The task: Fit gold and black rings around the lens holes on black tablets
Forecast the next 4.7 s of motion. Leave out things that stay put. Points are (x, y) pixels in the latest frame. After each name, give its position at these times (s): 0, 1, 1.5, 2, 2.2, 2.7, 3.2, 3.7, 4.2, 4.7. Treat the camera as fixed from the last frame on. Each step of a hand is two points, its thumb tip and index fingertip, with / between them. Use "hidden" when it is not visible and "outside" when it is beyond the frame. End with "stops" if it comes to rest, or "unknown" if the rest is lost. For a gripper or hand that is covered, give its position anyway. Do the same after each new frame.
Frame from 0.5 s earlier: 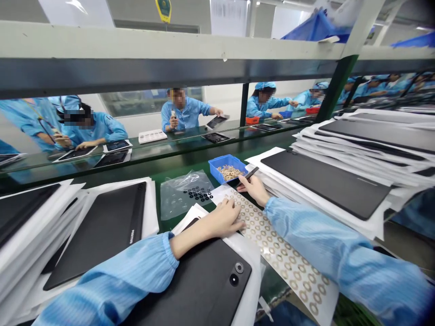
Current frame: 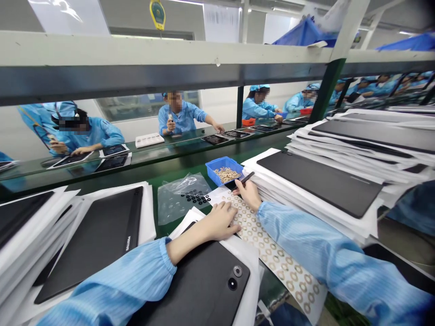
black tweezers: (243, 180) (261, 243) (261, 243) (262, 243) (263, 243) (260, 244) (264, 249) (268, 247) (267, 250) (266, 246)
right hand: (234, 181)/(233, 181) (252, 237)/(252, 249) (250, 237)/(252, 251) (251, 238)/(253, 253) (252, 238)/(254, 253) (254, 235)/(250, 246) (256, 239)/(254, 252) (259, 245)/(257, 255) (259, 247)/(258, 258) (255, 244)/(255, 254)

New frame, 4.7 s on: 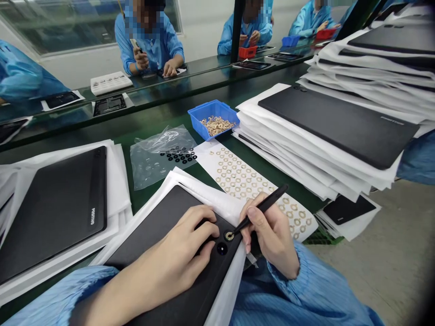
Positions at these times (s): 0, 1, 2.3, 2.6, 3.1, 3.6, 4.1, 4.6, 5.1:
black tweezers: (261, 208) (262, 210) (273, 210) (270, 209) (279, 225) (321, 188) (212, 90) (181, 161) (175, 159)
clear plastic sheet of black rings: (172, 149) (172, 149) (172, 149) (172, 149) (172, 149) (172, 149) (172, 149) (172, 149) (158, 150)
left hand: (208, 240)/(221, 242) (210, 240)/(222, 242) (201, 257)/(234, 239) (206, 254)/(232, 235) (208, 253)/(232, 238) (210, 242)/(222, 233) (205, 246)/(216, 241) (170, 171)/(168, 175) (156, 155)/(165, 158)
right hand: (249, 208)/(248, 217) (248, 210)/(248, 219) (263, 208)/(255, 211) (262, 208)/(253, 212) (255, 225)/(253, 226) (277, 192)/(271, 200) (199, 100)/(200, 99) (175, 168)/(175, 164) (171, 162)/(177, 162)

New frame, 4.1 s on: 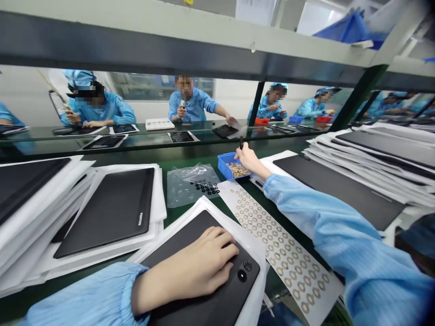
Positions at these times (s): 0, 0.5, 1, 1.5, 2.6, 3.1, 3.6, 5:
black tweezers: (241, 147) (208, 191) (206, 188) (200, 175) (198, 179) (203, 171) (242, 226) (294, 262)
clear plastic sheet of black rings: (198, 184) (198, 184) (190, 179) (193, 184) (197, 187) (196, 187) (204, 186) (204, 186)
left hand: (231, 264)/(240, 264) (202, 196)/(198, 200) (193, 182)/(197, 186) (187, 178)/(189, 177) (191, 180)/(191, 180) (172, 176)/(165, 171) (226, 254)/(228, 259) (230, 272)/(240, 281)
right hand: (231, 151)/(232, 150) (203, 195)/(202, 192) (203, 190)/(206, 191) (194, 179)/(195, 180) (194, 182)/(194, 187) (196, 180)/(196, 180) (238, 235)/(244, 240) (262, 250)/(261, 258)

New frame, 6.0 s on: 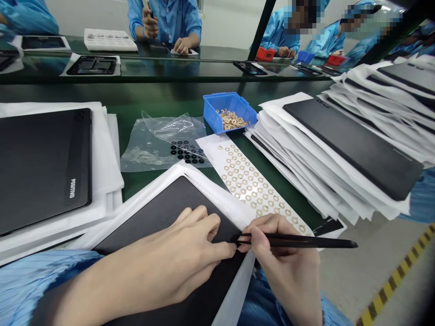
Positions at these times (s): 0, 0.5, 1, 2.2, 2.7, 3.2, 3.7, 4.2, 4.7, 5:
black tweezers: (297, 241) (296, 240) (296, 240) (295, 239) (288, 230) (291, 232) (292, 230) (294, 231) (292, 230) (290, 229)
left hand: (209, 259)/(220, 265) (211, 258)/(219, 265) (213, 259)/(223, 264) (213, 258)/(228, 261) (213, 258)/(228, 261) (212, 258)/(225, 263) (213, 259)/(231, 258) stops
right hand: (250, 226)/(254, 243) (248, 229)/(254, 246) (249, 227)/(255, 244) (248, 228)/(253, 244) (244, 228)/(253, 242) (246, 228)/(254, 243) (252, 234)/(252, 236) (249, 235)/(249, 238) stops

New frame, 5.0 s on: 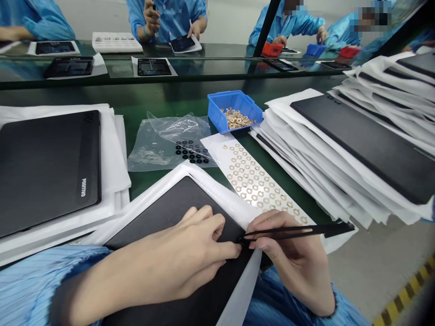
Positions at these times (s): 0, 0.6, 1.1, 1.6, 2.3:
black tweezers: (298, 232) (295, 230) (290, 231) (294, 230) (321, 156)
left hand: (219, 258)/(235, 260) (220, 257)/(231, 254) (220, 257)/(232, 251) stops
right hand: (255, 235)/(253, 237) (256, 232)/(253, 236) (256, 234)/(253, 237) (259, 232)/(256, 240) (261, 178)/(265, 182)

